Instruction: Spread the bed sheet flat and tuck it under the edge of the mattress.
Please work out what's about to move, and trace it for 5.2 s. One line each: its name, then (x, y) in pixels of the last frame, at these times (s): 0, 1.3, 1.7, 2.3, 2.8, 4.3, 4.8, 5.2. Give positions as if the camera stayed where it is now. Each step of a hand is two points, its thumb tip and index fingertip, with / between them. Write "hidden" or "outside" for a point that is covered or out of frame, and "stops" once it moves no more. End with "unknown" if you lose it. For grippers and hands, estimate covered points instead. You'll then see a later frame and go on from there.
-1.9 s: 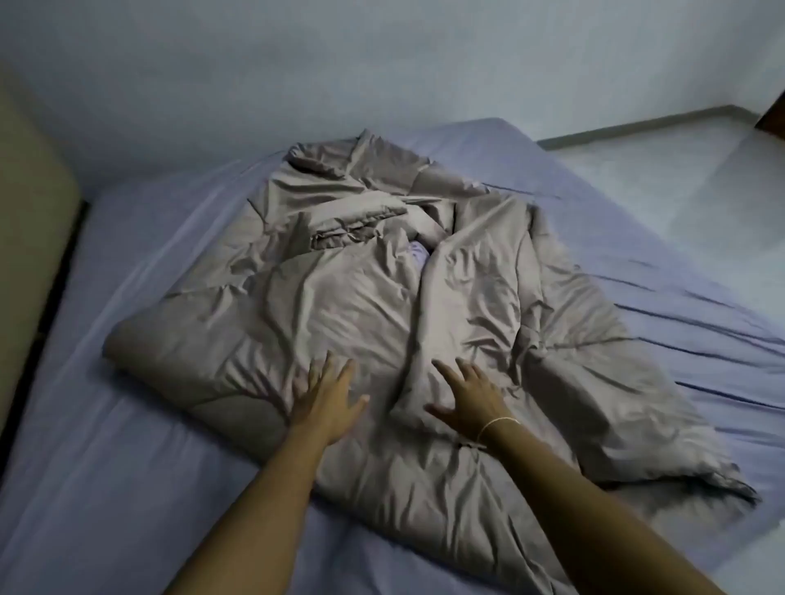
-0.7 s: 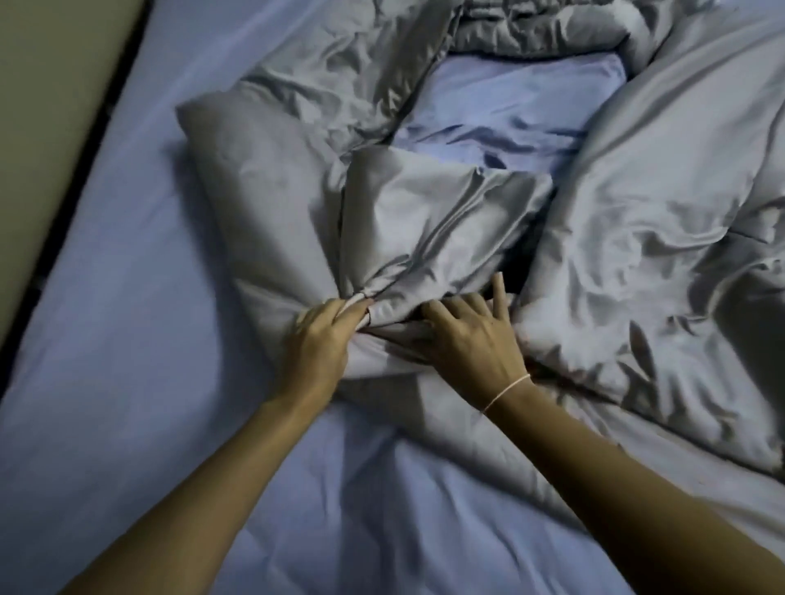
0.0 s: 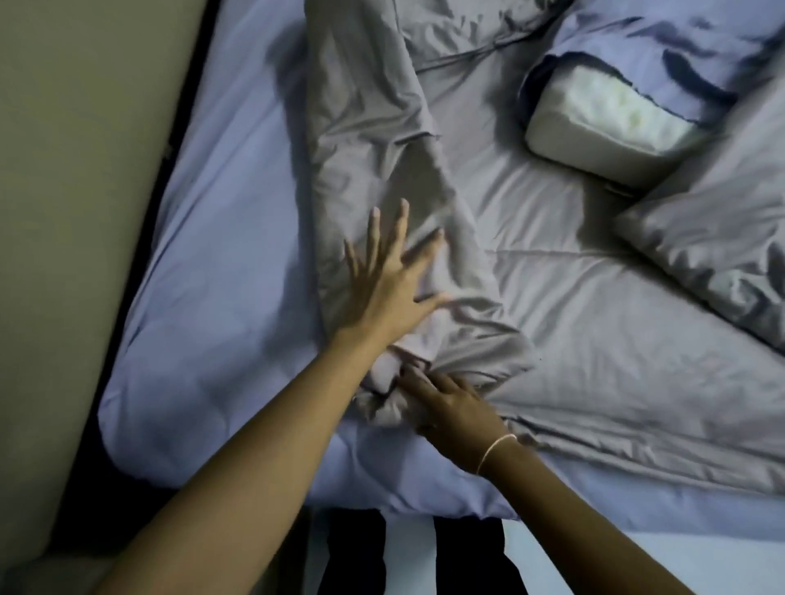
grey satin quilted blanket: (540, 245) (296, 275) (312, 277) (315, 301) (360, 291) (497, 207) (497, 207) outside
left hand: (448, 296)/(437, 234) (133, 355)/(153, 326) (192, 421)/(160, 397) (142, 451)/(119, 416) (233, 441)/(206, 415) outside outside (776, 247)/(719, 209)
right hand: (421, 429)/(401, 376) (243, 451)/(211, 432) (257, 345)/(266, 302) (309, 428)/(305, 387) (305, 498)/(296, 457) outside outside outside

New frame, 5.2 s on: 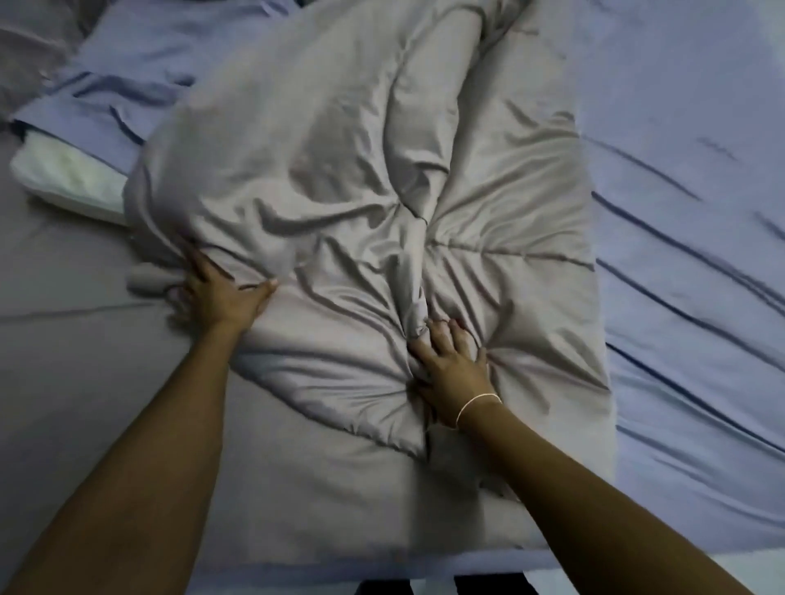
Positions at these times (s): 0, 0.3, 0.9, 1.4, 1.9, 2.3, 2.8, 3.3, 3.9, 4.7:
grey satin quilted blanket: (307, 270) (346, 299) (359, 305) (507, 299) (771, 284) (716, 266) outside (723, 245) (712, 271) (731, 295)
left hand: (275, 279)/(188, 252) (334, 314)/(316, 257) (438, 412)/(406, 400) (560, 322)/(551, 263) outside (779, 258)/(662, 274) outside outside outside outside
right hand: (416, 385)/(409, 342) (479, 389)/(459, 360) (455, 308)/(449, 260) (708, 278)/(683, 275) outside outside outside outside outside outside

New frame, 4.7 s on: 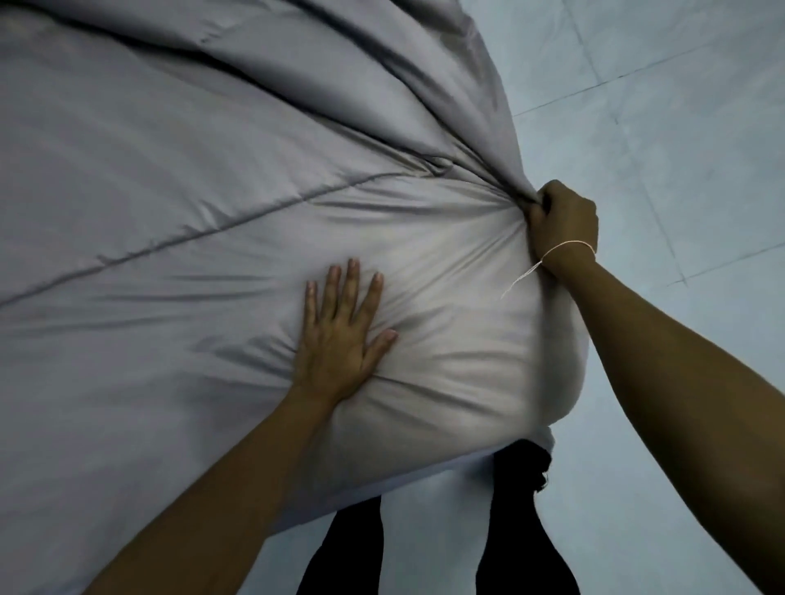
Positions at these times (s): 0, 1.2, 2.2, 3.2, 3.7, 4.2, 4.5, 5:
grey satin quilted blanket: (245, 245) (18, 246) (18, 246) (18, 246) (56, 182) (65, 109) (86, 93) outside
right hand: (534, 200)/(540, 209) outside outside outside outside outside outside outside

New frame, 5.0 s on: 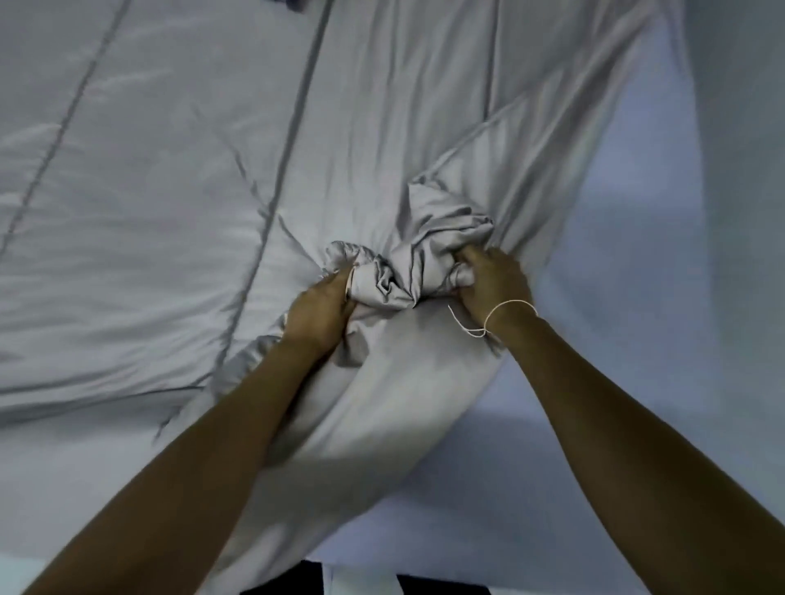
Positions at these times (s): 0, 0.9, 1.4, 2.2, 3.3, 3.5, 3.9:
grey satin quilted blanket: (307, 221) (373, 330) (412, 353) (401, 331) (391, 342) (379, 319) (258, 178)
left hand: (361, 292)/(352, 259) outside outside (594, 544)/(569, 488) (557, 544)/(538, 496) (563, 577)/(534, 523) outside
right hand: (460, 281)/(459, 259) (691, 563)/(671, 518) outside/(783, 594) (723, 581)/(746, 538) (707, 553)/(724, 509) (730, 586)/(742, 539) outside

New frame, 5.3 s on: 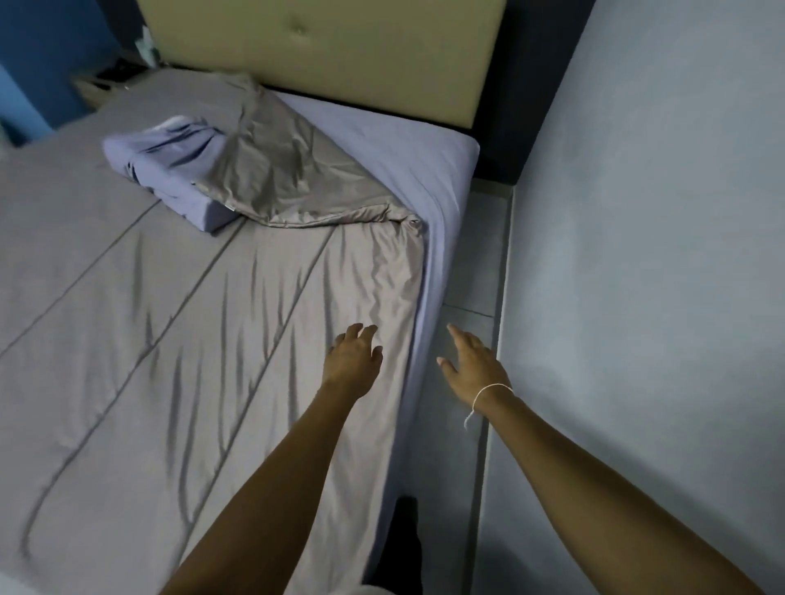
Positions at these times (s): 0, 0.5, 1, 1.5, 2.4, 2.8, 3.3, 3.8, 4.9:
grey satin quilted blanket: (202, 319) (202, 319) (202, 319) (202, 319) (301, 205) (328, 195) (330, 198) (362, 135) (378, 121)
left hand: (378, 344)/(370, 323) (394, 242)/(381, 229) (384, 179)/(368, 170) (363, 157)/(340, 155) (331, 199)/(317, 196) (371, 165)/(367, 176) (329, 189)/(318, 188) (396, 123)/(388, 123) (422, 111)/(404, 116)
right hand: (441, 357)/(453, 325) (452, 241)/(455, 221) (425, 180)/(418, 169) (407, 149)/(397, 141) (353, 157)/(344, 155) (341, 182)/(319, 172) (354, 173)/(348, 173) (417, 121)/(408, 120) (439, 137)/(430, 137)

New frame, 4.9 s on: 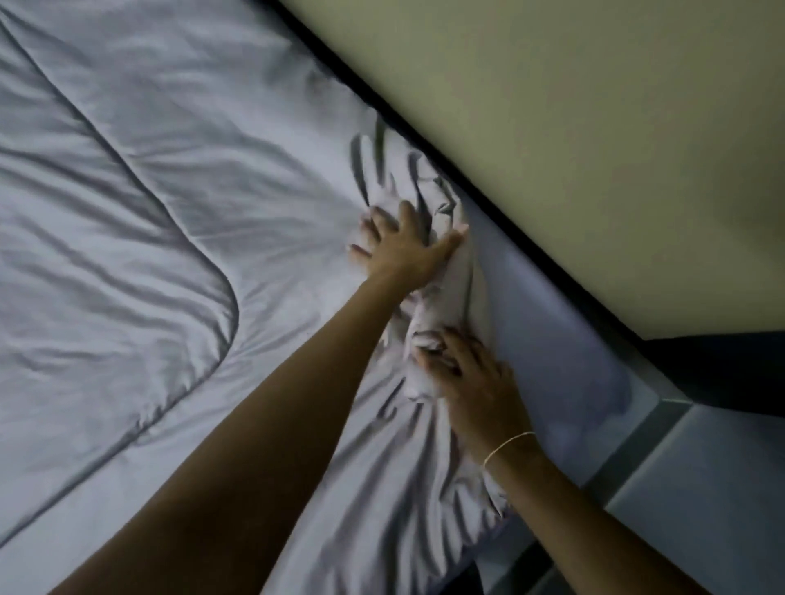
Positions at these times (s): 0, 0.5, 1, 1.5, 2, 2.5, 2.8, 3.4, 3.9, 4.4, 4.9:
grey satin quilted blanket: (208, 270) (299, 287) (307, 307) (302, 306) (304, 312) (308, 314) (299, 338) (283, 340) (294, 331) (298, 320) (315, 318)
left hand: (460, 229)/(405, 200) (458, 317)/(446, 271) (520, 470)/(500, 396) (550, 449)/(549, 413) (429, 259)/(416, 217) (469, 254)/(465, 212) (277, 267)/(254, 230) (460, 511)/(458, 444) (436, 494)/(446, 438) (441, 256)/(427, 216) (531, 331)/(517, 286)
right hand: (445, 385)/(423, 354) (563, 406)/(590, 357) (612, 372)/(636, 350) (647, 367)/(652, 378) (468, 327)/(490, 288) (594, 390)/(648, 377) (406, 373)/(433, 327) (554, 409)/(554, 391) (468, 293)/(479, 256) (515, 341)/(537, 313) (623, 412)/(659, 400)

